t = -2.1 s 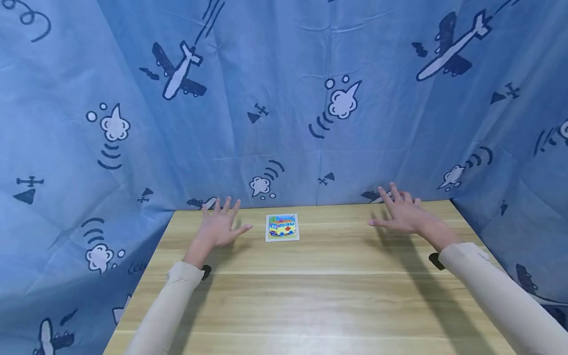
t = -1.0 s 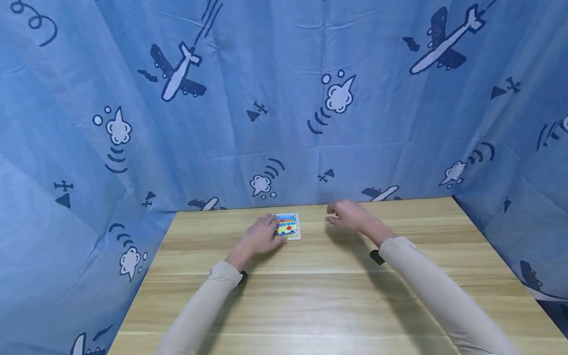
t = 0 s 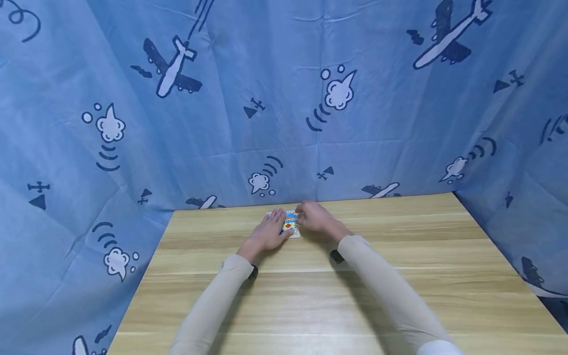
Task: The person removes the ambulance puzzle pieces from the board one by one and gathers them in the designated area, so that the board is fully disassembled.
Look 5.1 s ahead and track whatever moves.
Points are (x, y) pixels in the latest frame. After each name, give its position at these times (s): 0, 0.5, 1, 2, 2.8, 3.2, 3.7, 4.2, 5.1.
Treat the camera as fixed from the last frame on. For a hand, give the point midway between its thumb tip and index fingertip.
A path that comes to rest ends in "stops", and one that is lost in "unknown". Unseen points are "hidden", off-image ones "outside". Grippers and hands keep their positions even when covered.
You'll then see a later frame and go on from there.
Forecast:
blue sky corner puzzle piece: (292, 215) (292, 215) hidden hidden (292, 214) (290, 214) (290, 214) (290, 214) (326, 209)
right hand: (306, 216) (301, 218) (299, 218) (299, 218) (300, 217) (299, 218) (301, 215) (303, 212) (338, 206)

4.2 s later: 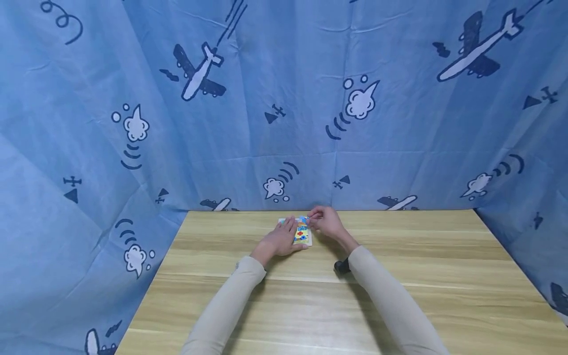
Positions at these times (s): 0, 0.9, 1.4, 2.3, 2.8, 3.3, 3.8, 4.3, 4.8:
blue sky corner puzzle piece: (304, 221) (341, 218) (375, 217) (390, 226) stops
right hand: (317, 219) (353, 215) (386, 214) (403, 221) (402, 222) (402, 222) (401, 221) (391, 216) (363, 214)

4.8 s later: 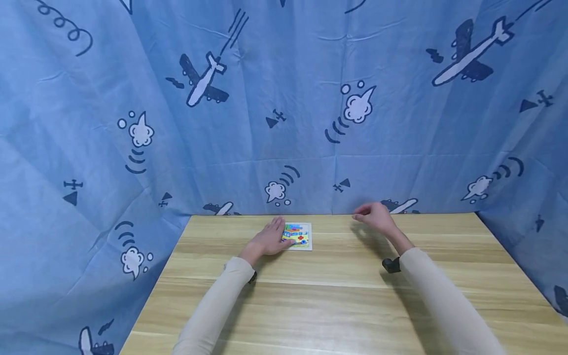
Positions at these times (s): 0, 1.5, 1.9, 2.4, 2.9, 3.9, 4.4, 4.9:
blue puzzle piece with red siren: (295, 228) (295, 228) (295, 228) (295, 228) (295, 228) (294, 226) (297, 223) (303, 220)
right hand: (363, 215) (313, 222) (309, 225) (307, 227) (306, 227) (308, 225) (310, 222) (317, 218)

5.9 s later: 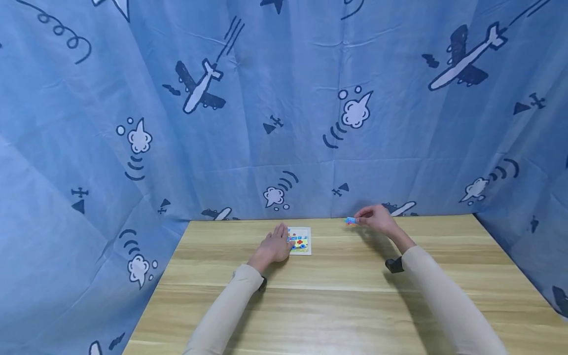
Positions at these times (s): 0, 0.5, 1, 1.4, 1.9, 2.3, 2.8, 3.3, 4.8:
blue puzzle piece with red siren: (351, 221) (366, 229) stops
right hand: (365, 219) (381, 227) (384, 228) (382, 229) (381, 229) (381, 229) (364, 220) (336, 221) (298, 235)

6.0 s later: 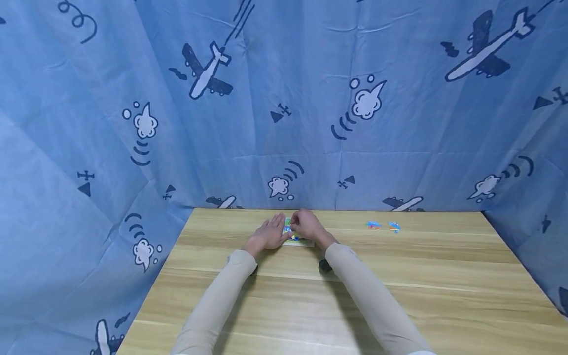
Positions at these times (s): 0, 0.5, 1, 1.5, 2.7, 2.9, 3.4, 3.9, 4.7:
green tree corner puzzle piece: (288, 223) (288, 222) (289, 222) (299, 218) (351, 223) stops
right hand: (302, 226) (302, 225) (302, 220) (313, 216) (364, 221) (366, 221) (368, 220) (366, 221) (353, 217)

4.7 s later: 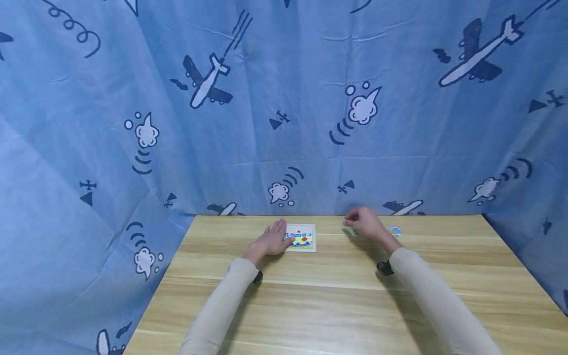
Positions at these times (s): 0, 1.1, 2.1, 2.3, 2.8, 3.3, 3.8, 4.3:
puzzle piece with red cross: (306, 238) (306, 238) (306, 238) (306, 238) (307, 237) (310, 234) (321, 232) (351, 229)
right hand: (354, 221) (315, 235) (317, 237) (316, 238) (319, 236) (324, 233) (335, 228) (365, 226)

